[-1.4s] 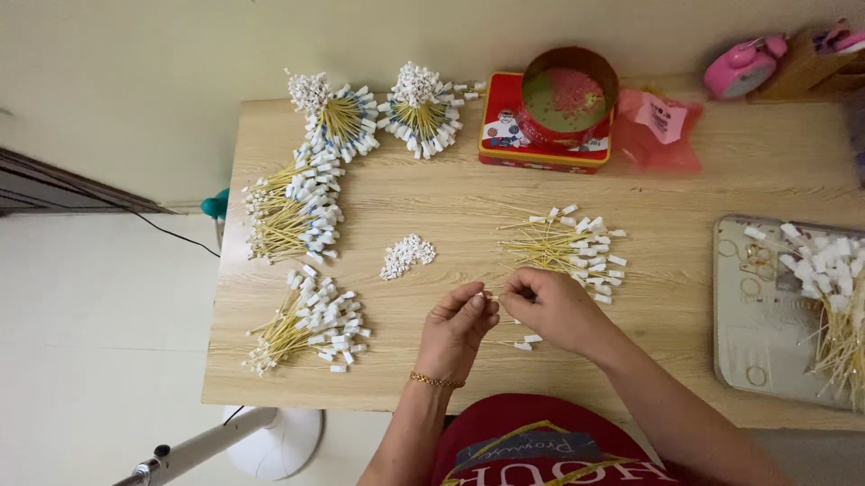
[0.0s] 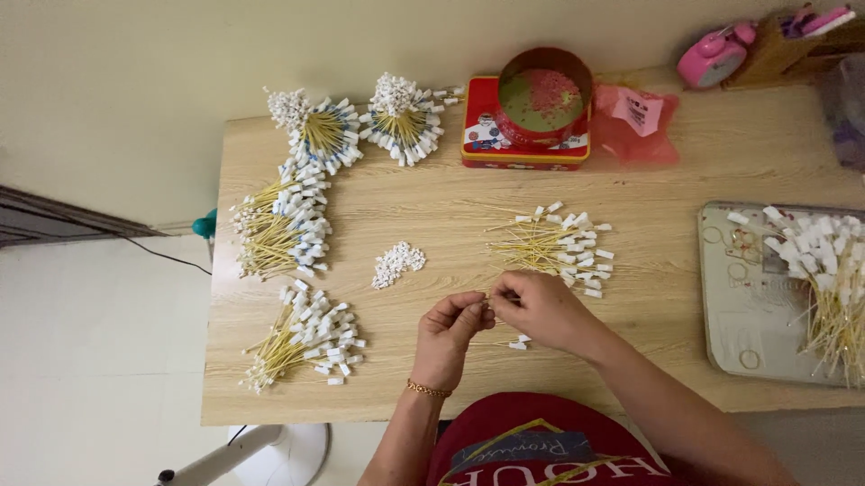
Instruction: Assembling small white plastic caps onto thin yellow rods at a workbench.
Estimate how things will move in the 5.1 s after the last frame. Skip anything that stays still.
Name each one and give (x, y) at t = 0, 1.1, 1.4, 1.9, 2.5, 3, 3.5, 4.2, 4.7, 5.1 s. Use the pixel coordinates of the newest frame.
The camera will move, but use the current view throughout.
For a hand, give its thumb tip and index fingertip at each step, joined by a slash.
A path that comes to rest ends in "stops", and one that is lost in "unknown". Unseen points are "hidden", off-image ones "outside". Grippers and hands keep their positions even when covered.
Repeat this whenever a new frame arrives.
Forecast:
thin yellow rod with white tip: (495, 304) (491, 329) (491, 329) (491, 329) (491, 329) (491, 329) (491, 329) (491, 329) hidden hidden
thin yellow rod with white tip: hidden hidden hidden (515, 292) (492, 311) (489, 310) (490, 307) (501, 290) (486, 306) (486, 314)
small white plastic cap: (487, 301) hidden hidden (454, 331) (454, 331) (454, 331) (454, 331) (454, 331) hidden hidden
left hand: (475, 306)/(482, 298) (454, 290)/(452, 276) (508, 257)/(498, 230) (467, 308)/(468, 310) (468, 314)/(476, 307) (471, 314)/(474, 313) (479, 311)/(482, 308) (422, 272)/(419, 271) (469, 312)/(470, 302) (469, 318)/(473, 309)
right hand: (493, 303)/(498, 301) (536, 219)/(546, 214) (518, 259)/(528, 249) (545, 293)/(551, 277) (495, 314)/(496, 316) (491, 313)/(493, 316) (491, 309)/(491, 309) (496, 291)/(502, 297) (489, 307)/(496, 314) (489, 315)/(493, 322)

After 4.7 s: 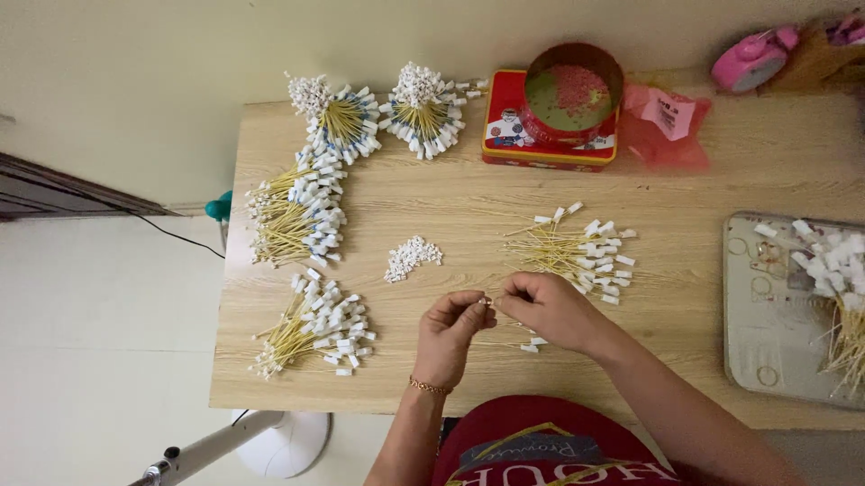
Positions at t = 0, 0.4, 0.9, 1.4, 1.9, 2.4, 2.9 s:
right hand: (501, 304)/(508, 311) (501, 312)/(505, 319) (501, 317)/(507, 319) (501, 315)/(507, 321) (502, 316)/(509, 319) stops

